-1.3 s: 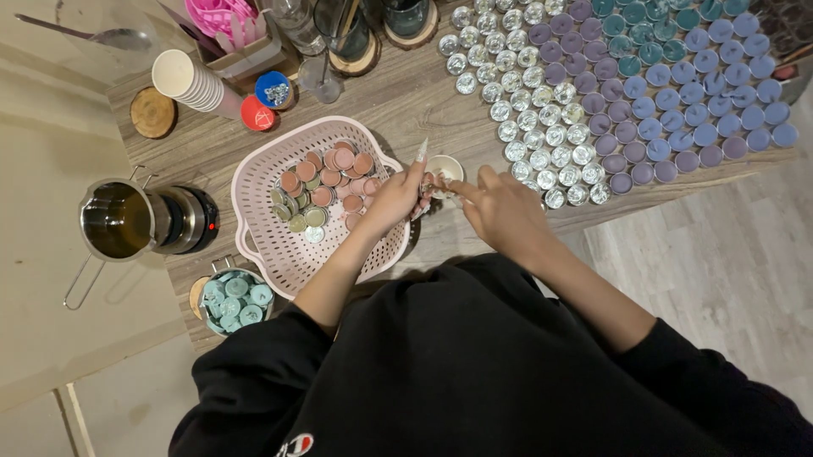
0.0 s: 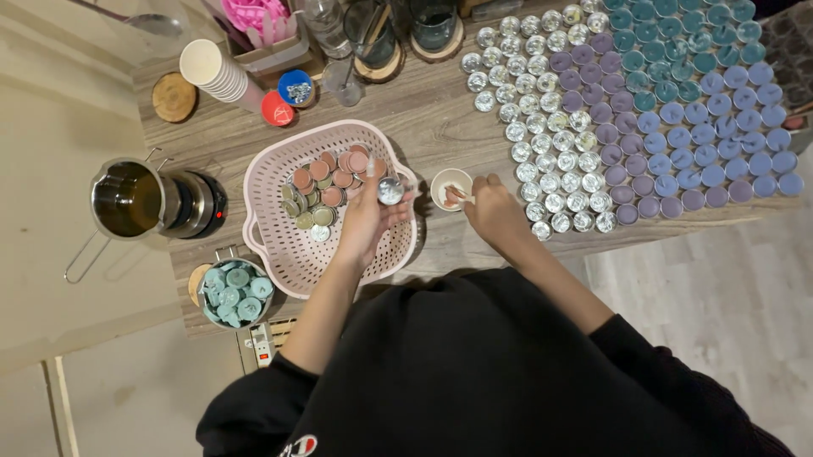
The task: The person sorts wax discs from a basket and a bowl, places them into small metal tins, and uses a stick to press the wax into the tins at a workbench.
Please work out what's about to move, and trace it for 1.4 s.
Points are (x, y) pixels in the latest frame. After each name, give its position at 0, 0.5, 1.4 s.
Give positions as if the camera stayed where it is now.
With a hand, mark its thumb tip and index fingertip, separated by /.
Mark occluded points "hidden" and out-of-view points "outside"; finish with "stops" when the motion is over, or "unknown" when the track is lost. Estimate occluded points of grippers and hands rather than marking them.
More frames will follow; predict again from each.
white pointed craft knife: (371, 169) (351, 175) (441, 125)
small metal tealight tin: (390, 190) (379, 207) (359, 237)
white stick tool: (464, 198) (462, 186) (459, 167)
left hand: (374, 173)/(404, 183) (353, 182)/(377, 206) (444, 136)/(445, 175)
right hand: (467, 202)/(476, 193) (449, 185)/(468, 153) (464, 169)/(464, 172)

